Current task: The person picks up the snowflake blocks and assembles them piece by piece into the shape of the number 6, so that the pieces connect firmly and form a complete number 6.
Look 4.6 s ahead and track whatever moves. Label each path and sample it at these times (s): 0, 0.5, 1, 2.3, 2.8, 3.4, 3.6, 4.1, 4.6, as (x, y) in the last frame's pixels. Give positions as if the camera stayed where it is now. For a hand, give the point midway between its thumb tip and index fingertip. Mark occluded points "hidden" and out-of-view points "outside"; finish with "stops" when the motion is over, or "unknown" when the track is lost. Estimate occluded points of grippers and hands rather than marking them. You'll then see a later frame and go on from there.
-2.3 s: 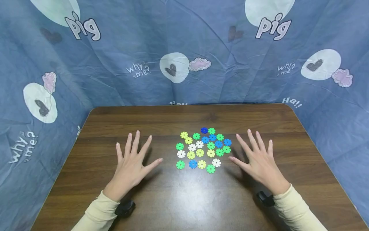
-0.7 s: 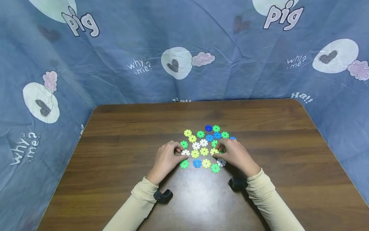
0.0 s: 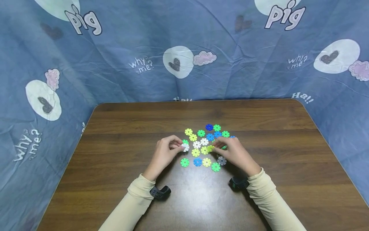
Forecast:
white snowflake block: (185, 148) (191, 150) (192, 151) (191, 152) (192, 151) (191, 147) stops
yellow snowflake block: (210, 149) (201, 150) (199, 150) (198, 151) (199, 151) (197, 147) stops
right hand: (206, 148) (199, 150) (198, 151) (195, 155) (195, 152) (210, 146) (215, 149) stops

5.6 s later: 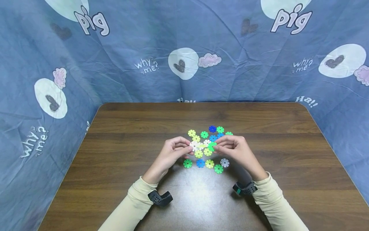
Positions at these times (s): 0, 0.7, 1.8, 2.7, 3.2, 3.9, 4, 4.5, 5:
white snowflake block: (194, 146) (195, 146) (194, 149) (196, 142) (195, 141) (190, 137) stops
yellow snowflake block: (201, 147) (201, 148) (200, 151) (198, 148) (198, 148) (193, 144) stops
green snowflake block: (212, 147) (210, 148) (207, 151) (202, 155) (201, 154) (197, 150) stops
white snowflake block: (225, 163) (225, 163) (225, 163) (225, 163) (225, 163) (225, 163) (224, 163) (222, 157) (206, 149)
left hand: (186, 147) (187, 147) (188, 150) (188, 145) (193, 153) (188, 150) stops
right hand: (209, 146) (207, 147) (203, 151) (200, 155) (200, 156) (218, 162) (219, 162) (217, 157) (204, 151)

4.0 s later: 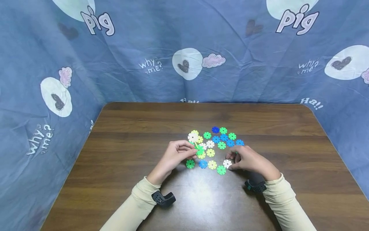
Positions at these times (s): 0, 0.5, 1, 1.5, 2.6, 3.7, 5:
white snowflake block: (227, 164) (225, 158) (210, 150) (207, 151) (205, 154) (206, 153) (204, 150)
right hand: (222, 163) (220, 157) (207, 152) (203, 154) (202, 156) (202, 154) (232, 151)

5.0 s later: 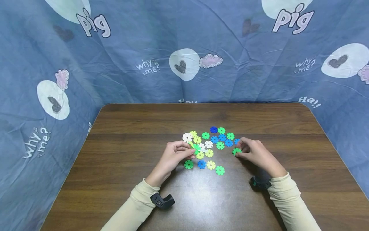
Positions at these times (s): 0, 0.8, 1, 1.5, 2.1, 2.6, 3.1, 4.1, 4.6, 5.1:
white snowflake block: (187, 137) (188, 138) (188, 138) (188, 138) (189, 139) (188, 142) (188, 138) (191, 132) (183, 127) (183, 127)
yellow snowflake block: (191, 144) (192, 144) (192, 144) (192, 145) (193, 146) (192, 148) (192, 145) (192, 139) (184, 134) (184, 134)
green snowflake block: (195, 149) (196, 149) (197, 149) (197, 150) (197, 152) (197, 153) (197, 151) (192, 147) (186, 140) (185, 140)
white snowflake block: (202, 150) (203, 151) (203, 151) (203, 151) (204, 153) (203, 154) (203, 153) (197, 152) (191, 145) (191, 145)
green snowflake block: (236, 151) (213, 153) (213, 153) (213, 153) (212, 155) (211, 156) (209, 155) (203, 156) (197, 149) (197, 149)
left hand: (189, 150) (189, 151) (190, 151) (190, 151) (191, 153) (191, 153) (190, 152) (196, 157) (190, 150) (190, 150)
right hand: (230, 151) (211, 153) (210, 153) (209, 154) (207, 154) (206, 155) (205, 154) (202, 158) (213, 169) (213, 166)

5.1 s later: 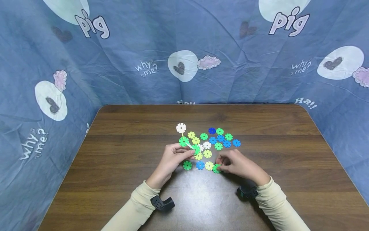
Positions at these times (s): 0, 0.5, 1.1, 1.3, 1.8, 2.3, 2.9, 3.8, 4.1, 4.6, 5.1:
white snowflake block: (181, 128) (185, 130) (189, 131) (189, 132) (190, 132) (187, 129) stops
yellow snowflake block: (183, 135) (186, 137) (190, 138) (189, 139) (190, 139) (187, 136) stops
white snowflake block: (190, 146) (193, 149) (194, 150) (194, 151) (194, 152) (192, 148) stops
green snowflake block: (195, 150) (198, 153) (199, 155) (199, 155) (199, 156) (197, 152) stops
green snowflake block: (217, 168) (209, 154) (207, 156) (207, 157) (205, 158) (204, 154) stops
yellow snowflake block: (209, 166) (209, 166) (209, 166) (209, 166) (209, 166) (209, 166) (209, 166) (211, 165) (210, 159) (212, 154) (211, 154)
left hand: (189, 150) (191, 153) (192, 156) (192, 157) (192, 158) (190, 154) stops
right hand: (212, 167) (206, 155) (205, 157) (205, 157) (203, 160) (202, 159) (202, 166) (205, 164) (206, 157) (208, 153) (208, 153)

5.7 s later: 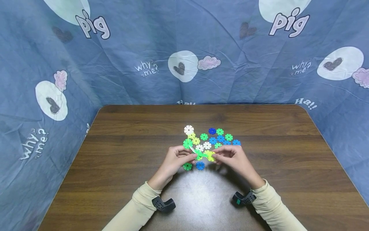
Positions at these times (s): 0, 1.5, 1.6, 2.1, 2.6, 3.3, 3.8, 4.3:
white snowflake block: (189, 130) (191, 126) (193, 125) (194, 116) (188, 116) stops
yellow snowflake block: (188, 137) (190, 133) (190, 132) (190, 122) (185, 121) stops
green snowflake block: (188, 144) (188, 139) (189, 138) (186, 127) (181, 127) stops
white snowflake block: (193, 150) (192, 146) (192, 145) (187, 134) (182, 134) stops
green snowflake block: (198, 153) (197, 151) (197, 151) (188, 141) (183, 141) stops
green snowflake block: (204, 155) (202, 154) (202, 154) (194, 147) (189, 145) stops
yellow snowflake block: (211, 157) (208, 156) (208, 156) (199, 151) (196, 150) stops
right hand: (207, 155) (204, 156) (203, 156) (195, 151) (195, 151) (201, 155) (202, 157) (201, 150)

